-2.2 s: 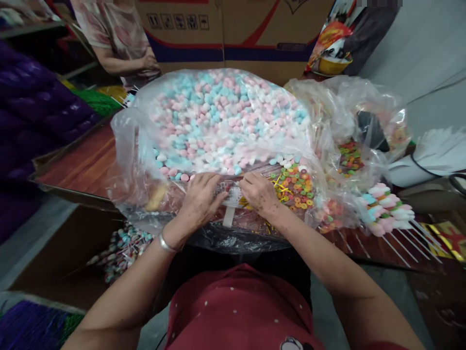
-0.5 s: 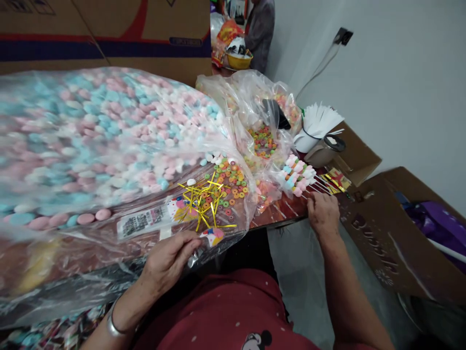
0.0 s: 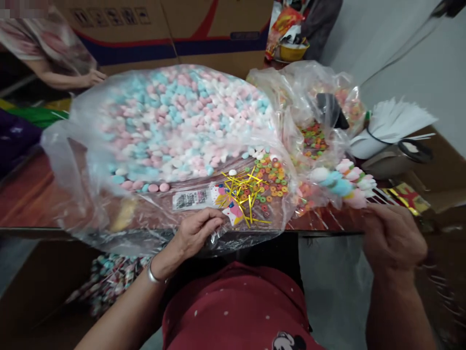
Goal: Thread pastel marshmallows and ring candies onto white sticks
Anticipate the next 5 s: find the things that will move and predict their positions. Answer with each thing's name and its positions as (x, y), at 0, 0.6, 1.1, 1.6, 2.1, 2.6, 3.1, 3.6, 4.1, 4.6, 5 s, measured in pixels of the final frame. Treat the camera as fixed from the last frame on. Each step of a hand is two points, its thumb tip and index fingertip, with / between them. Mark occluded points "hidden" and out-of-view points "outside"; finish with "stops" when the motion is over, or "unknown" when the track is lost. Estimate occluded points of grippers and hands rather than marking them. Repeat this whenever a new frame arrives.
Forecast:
clear printed candy wrapper: (222, 222) (211, 228) (212, 227) (216, 227) (215, 230) (215, 223) (215, 226) (213, 224) (213, 224) (215, 224) (219, 227)
pastel marshmallow skewer: (344, 188) (254, 210) (253, 213) (259, 216) (255, 224) (263, 207) (257, 218) (254, 218) (256, 211) (254, 215) (245, 221)
left hand: (221, 219)/(223, 223) (209, 225)/(215, 227) (209, 225)/(212, 232) (210, 226)/(211, 234) (214, 224)/(211, 235) (210, 223)/(206, 235) (213, 223)/(209, 235) (210, 220)/(206, 232) (210, 221)/(206, 233) (213, 223)/(209, 234) (219, 223)/(215, 234)
right hand: (366, 212)/(364, 197) (292, 211)/(281, 209) (292, 215)/(281, 214) (298, 214)/(287, 213) (292, 216)/(283, 216) (300, 204)/(290, 204) (291, 213)/(283, 214) (288, 210)/(280, 213) (291, 208)/(283, 207) (289, 210)/(282, 210) (276, 215)/(270, 218)

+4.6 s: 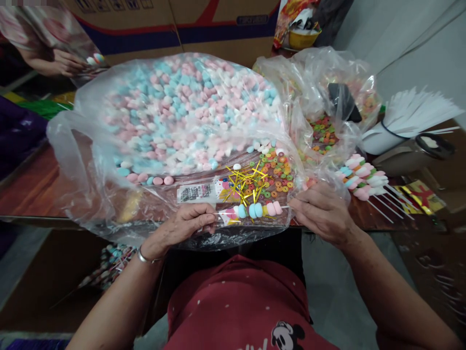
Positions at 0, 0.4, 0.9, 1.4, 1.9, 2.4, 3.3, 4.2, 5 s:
clear printed candy wrapper: (219, 218) (223, 221) (226, 228) (227, 236) (200, 209) (200, 196) (209, 184) (208, 189) hidden
pastel marshmallow skewer: (259, 210) (250, 216) (241, 226) (241, 230) (230, 219) (219, 207) (218, 198) (216, 199) hidden
left hand: (217, 217)/(213, 228) (224, 217)/(220, 228) (238, 236)/(239, 230) (242, 247)/(243, 230) (239, 223)/(253, 203) (178, 210)/(189, 185) (222, 187)/(225, 195) (219, 184)/(221, 186) (245, 245)/(224, 259)
right hand: (295, 206)/(289, 206) (282, 211)/(275, 213) (267, 218)/(265, 223) (262, 220)/(266, 227) (256, 226)/(250, 231) (244, 225)/(245, 235) (233, 223)/(233, 232) (235, 222)/(233, 232) (243, 243)/(229, 234)

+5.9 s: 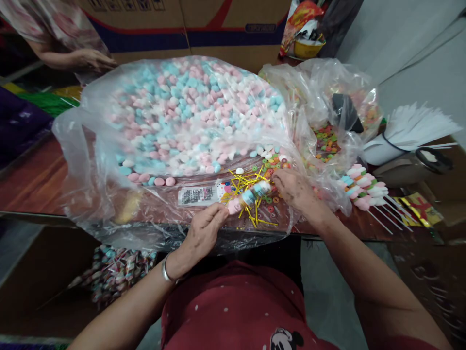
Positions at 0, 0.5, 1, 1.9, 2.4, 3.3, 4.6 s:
clear printed candy wrapper: (251, 193) (241, 183) (260, 186) (257, 178) (255, 172) (209, 187) hidden
pastel marshmallow skewer: (246, 197) (237, 189) (255, 192) (253, 183) (251, 177) (207, 198) hidden
gold twist tie: hidden (269, 172) (243, 205) (241, 198) (240, 193) (200, 227) hidden
left hand: (227, 211)/(228, 221) (229, 202)/(225, 213) (242, 205)/(239, 211) (239, 236)/(239, 240) (236, 210)/(245, 205) (193, 215)/(214, 218) (126, 213)/(128, 201)
right hand: (274, 179)/(271, 185) (278, 176)/(274, 179) (248, 206)/(242, 207) (246, 238)/(245, 236) (248, 193)/(244, 199) (214, 218)/(208, 223) (222, 184)/(223, 188)

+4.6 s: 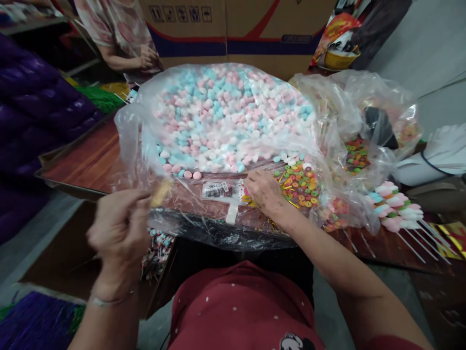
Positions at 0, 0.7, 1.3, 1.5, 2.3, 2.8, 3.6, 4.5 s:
clear printed candy wrapper: (224, 191) (242, 201) (257, 220) (258, 215) (253, 226) (250, 219) (250, 234) (248, 258)
pastel marshmallow skewer: hidden hidden hidden hidden (406, 211) (384, 215) (285, 227) (270, 239)
left hand: (169, 199)/(170, 189) (255, 212)/(252, 212) (256, 220)/(251, 229) (257, 219)/(258, 217) (259, 228)/(262, 230) (256, 222)/(253, 227) (258, 232)/(252, 239) (274, 258)/(266, 243)
right hand: (245, 184)/(246, 189) (267, 204)/(262, 205) (268, 209)/(262, 213) (272, 210)/(271, 219) (395, 220)/(388, 225) (414, 243)/(407, 233) (322, 226)/(313, 226) (294, 228)/(291, 231)

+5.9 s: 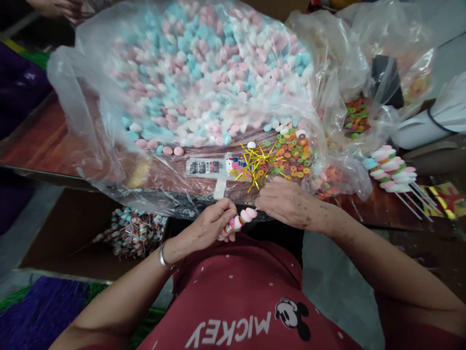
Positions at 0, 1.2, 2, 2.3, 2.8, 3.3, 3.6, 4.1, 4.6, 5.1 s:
clear printed candy wrapper: (227, 230) (230, 224) (232, 238) (235, 226) (231, 230) (232, 222) (236, 221) (222, 236) (222, 243) (249, 225)
pastel marshmallow skewer: (240, 221) (243, 215) (237, 232) (239, 221) (234, 222) (234, 214) (237, 215) (228, 231) (228, 239) (253, 223)
left hand: (238, 209)/(234, 220) (246, 244)/(240, 230) (253, 214)/(250, 225) (247, 242)/(242, 231) (242, 204)/(243, 222) (238, 189)/(239, 201) (242, 197)/(238, 204) (244, 216)/(248, 228) (251, 221)/(240, 236) (244, 227)/(248, 233)
right hand: (259, 207)/(263, 211) (265, 199)/(274, 207) (249, 214)/(256, 217) (249, 209)/(257, 213) (248, 187)/(238, 175) (238, 205)/(243, 197) (242, 200)/(248, 200) (249, 217)/(240, 219) (254, 228)/(242, 220) (269, 218)/(265, 221)

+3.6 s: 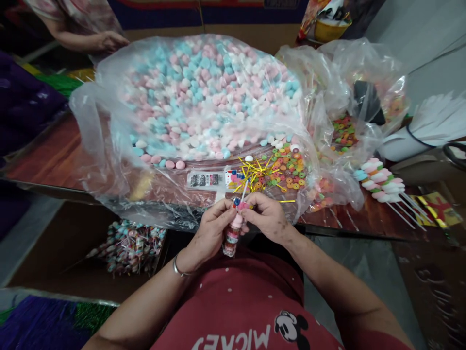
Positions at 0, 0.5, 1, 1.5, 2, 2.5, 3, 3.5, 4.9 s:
clear printed candy wrapper: (233, 232) (220, 248) (220, 255) (247, 236) (233, 236) (244, 239) (241, 239) (238, 241) hidden
pastel marshmallow skewer: (234, 227) (225, 242) (226, 250) (250, 234) (235, 229) (247, 232) (243, 232) (240, 235) hidden
gold twist tie: (284, 201) (284, 201) (284, 201) (284, 201) (270, 205) (255, 210) (255, 210) (248, 206) hidden
left hand: (239, 208)/(235, 215) (241, 227)/(245, 239) (248, 232)/(237, 248) (242, 238)/(246, 245) (246, 212)/(245, 219) (261, 214)/(255, 213) (256, 210)/(246, 213) (256, 210)/(247, 211) unknown
right hand: (239, 211)/(245, 211) (246, 228)/(238, 230) (251, 238)/(239, 232) (266, 228)/(262, 232) (287, 201)/(283, 209) (262, 210)/(259, 217) (259, 212)/(258, 219) (255, 223)/(248, 223) (232, 200)/(228, 206)

